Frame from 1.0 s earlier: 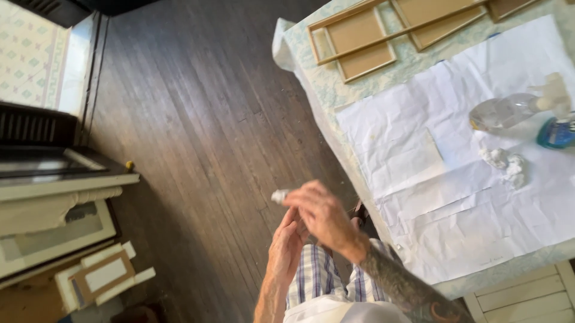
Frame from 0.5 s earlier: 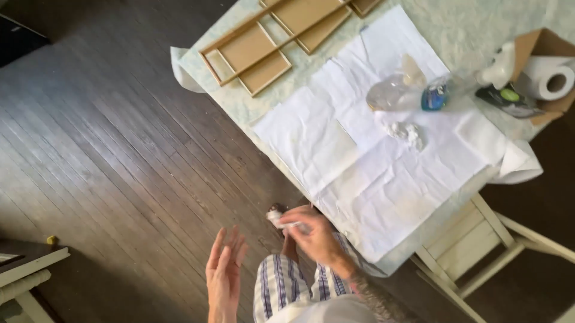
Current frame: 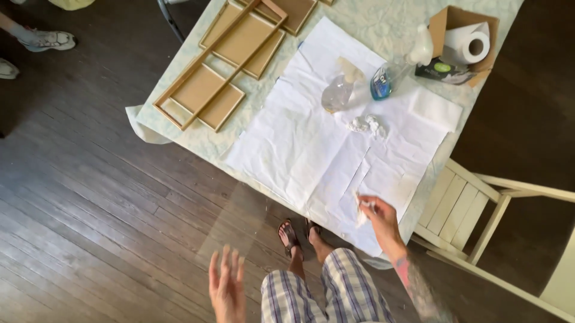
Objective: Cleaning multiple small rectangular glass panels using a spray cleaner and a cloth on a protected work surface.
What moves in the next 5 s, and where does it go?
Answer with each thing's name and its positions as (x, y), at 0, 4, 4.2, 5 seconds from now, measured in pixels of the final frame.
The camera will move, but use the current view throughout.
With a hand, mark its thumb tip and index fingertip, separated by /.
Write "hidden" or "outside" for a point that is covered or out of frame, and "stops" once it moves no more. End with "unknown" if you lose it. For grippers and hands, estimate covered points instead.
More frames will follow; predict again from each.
long rectangular glass panel: (243, 205) hidden hidden (285, 145)
crumpled white wiping tissue: (361, 210) hidden (371, 171) (371, 171)
folded white paper towels: (436, 109) (428, 153) (505, 136) (462, 107)
left hand: (225, 270)/(215, 253) (423, 160)/(416, 156) (509, 145)/(494, 139) (467, 89)/(451, 73)

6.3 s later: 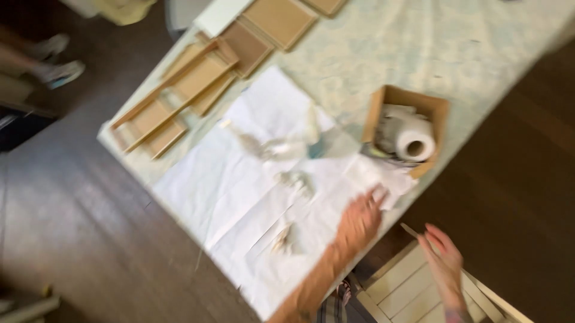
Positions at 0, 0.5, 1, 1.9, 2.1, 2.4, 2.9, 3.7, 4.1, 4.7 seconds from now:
long rectangular glass panel: (210, 199) (210, 199) (210, 199) (217, 185) (212, 185) (207, 190) (207, 192) (207, 189) (208, 180) (181, 218)
crumpled white wiping tissue: (283, 239) (283, 239) (296, 245) (182, 260) (181, 255) (180, 267) (190, 267) (189, 256) (231, 259) (208, 234)
folded white paper towels: (379, 179) (392, 182) stops
right hand: (421, 239)/(428, 228) (387, 322)/(386, 315) (294, 243)/(306, 227) (187, 267)/(182, 266) (187, 262)/(181, 260) (191, 273)/(182, 274) (200, 268)/(197, 270) (196, 261)/(193, 260) (237, 246)/(234, 245) (199, 226)/(201, 222)

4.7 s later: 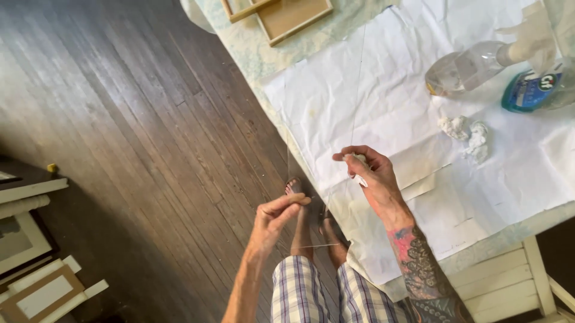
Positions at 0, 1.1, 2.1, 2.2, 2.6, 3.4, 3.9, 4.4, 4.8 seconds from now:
long rectangular glass panel: (322, 139) (264, 222) (267, 216) (269, 220) (266, 233) (269, 224) (268, 210) stops
crumpled white wiping tissue: (358, 170) (357, 124) (165, 291) (235, 217) outside (413, 209) stops
clear spray bottle: (481, 66) (481, 66) (481, 66) (481, 66) (481, 66) (460, 64) (369, 223) (306, 296) (329, 299)
left hand: (301, 207)/(306, 195) (189, 298)/(197, 272) (212, 306)/(211, 273) (213, 310)/(208, 270) outside/(207, 278) (177, 297)/(189, 262) (170, 290)/(190, 262) (176, 284)/(191, 256) (178, 283)/(190, 257)
right hand: (344, 156)/(342, 150) (335, 131)/(330, 124) (191, 296)/(182, 288) (246, 230)/(241, 222) outside (456, 57)/(484, 29) (337, 241)/(333, 234) (268, 316)/(285, 307) (296, 319)/(309, 313)

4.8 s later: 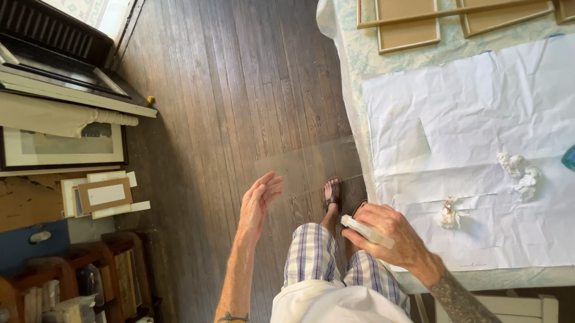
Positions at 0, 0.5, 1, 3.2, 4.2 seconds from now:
long rectangular glass panel: (341, 161) (340, 162) (331, 165) (329, 165) (323, 167)
crumpled white wiping tissue: (450, 214) (450, 214) (450, 214) (231, 175) (380, 152)
clear spray bottle: (370, 233) (450, 227) (520, 152) (496, 150) (496, 150)
left hand: (262, 186)/(272, 174) (263, 184)/(271, 175) (260, 185)/(268, 179) (244, 193)/(269, 184) (218, 189)/(269, 178)
right hand: (345, 232)/(355, 231) (418, 220)/(424, 218) (502, 140)/(506, 140) (281, 189)/(289, 176) (373, 161)/(371, 156)

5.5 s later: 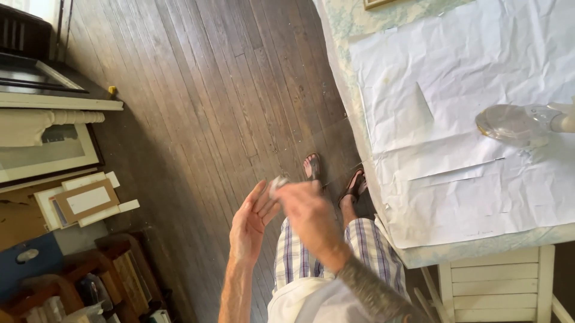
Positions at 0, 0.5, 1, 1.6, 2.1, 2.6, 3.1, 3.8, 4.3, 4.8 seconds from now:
crumpled white wiping tissue: (279, 186) (289, 159) (290, 159) (296, 156) (283, 166) (294, 160) (296, 154) (282, 173) (306, 160) (281, 168)
left hand: (247, 203)/(263, 183) (256, 200)/(260, 179) stops
right hand: (285, 200)/(276, 193) (293, 181)/(289, 173) (299, 173)/(298, 163) (301, 170)/(299, 163) (296, 180)/(291, 171) (302, 174)/(299, 166) (298, 175)/(297, 162) (297, 174)/(298, 164) (298, 174)/(298, 167) (293, 180)/(295, 170)

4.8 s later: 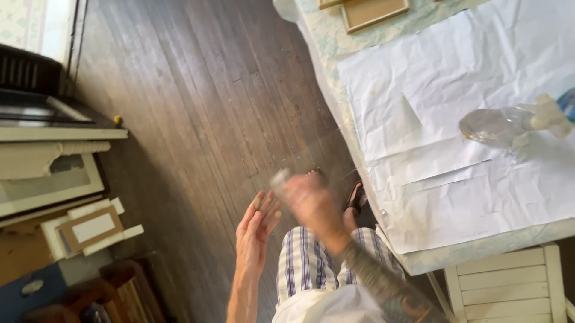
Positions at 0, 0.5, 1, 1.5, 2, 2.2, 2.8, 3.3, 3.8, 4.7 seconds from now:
long rectangular glass panel: (322, 167) (322, 163) (320, 166) (319, 164) (318, 166) (325, 167) (320, 166) (327, 175) (330, 157) (325, 155)
crumpled white wiping tissue: (280, 179) (312, 158) (363, 138) (286, 147) (198, 218) (381, 148) (248, 197) (235, 240) (407, 129) (270, 179)
left hand: (260, 211)/(264, 193) (256, 208)/(262, 191) (217, 215)/(265, 191) (228, 215)/(263, 189) (270, 212)/(270, 189) (270, 214)/(263, 191) (237, 219)/(259, 197) (211, 215)/(264, 194) (251, 210)/(256, 197) (247, 210)/(251, 195)
right hand: (292, 190)/(293, 180) (312, 171)/(312, 173) (354, 140)/(353, 131) (290, 172)/(284, 162) (224, 222)/(212, 218) (365, 144)/(363, 136) (273, 209)/(267, 201) (257, 247)/(244, 239) (405, 135)/(400, 126) (291, 185)/(285, 177)

